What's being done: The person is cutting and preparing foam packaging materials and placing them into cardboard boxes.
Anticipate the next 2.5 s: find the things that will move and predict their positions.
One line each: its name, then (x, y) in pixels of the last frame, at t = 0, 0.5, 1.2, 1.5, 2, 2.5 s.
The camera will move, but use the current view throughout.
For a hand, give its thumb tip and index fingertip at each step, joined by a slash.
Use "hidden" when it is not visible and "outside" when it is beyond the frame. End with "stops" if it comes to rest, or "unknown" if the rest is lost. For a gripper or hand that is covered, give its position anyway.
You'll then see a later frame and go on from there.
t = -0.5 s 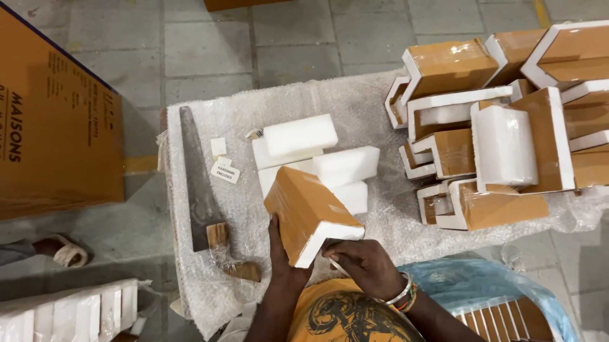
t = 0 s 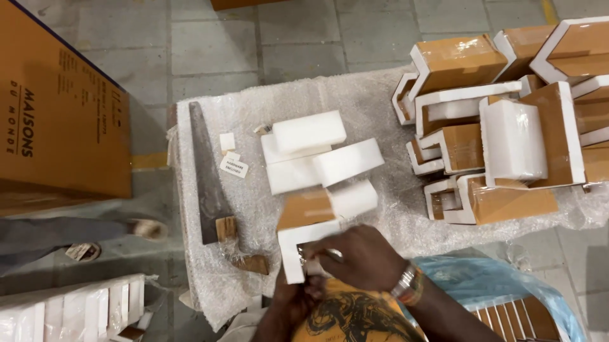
foam-lined cardboard corner protector: (306, 233) (256, 208) (277, 247) (290, 257) (314, 247) (301, 223)
clear tape roll: (330, 255) (303, 259) (253, 267) (318, 260) (361, 263) hidden
left hand: (294, 255)/(316, 261) (287, 241)/(233, 232) (271, 273)/(228, 250) (275, 276)/(244, 247) (288, 259)/(267, 235) (347, 253)/(344, 247)
right hand: (319, 256)/(312, 253) (260, 243)/(257, 241) (240, 292)/(233, 287) (304, 274)/(304, 272) (348, 266)/(348, 267) (346, 251)/(346, 237)

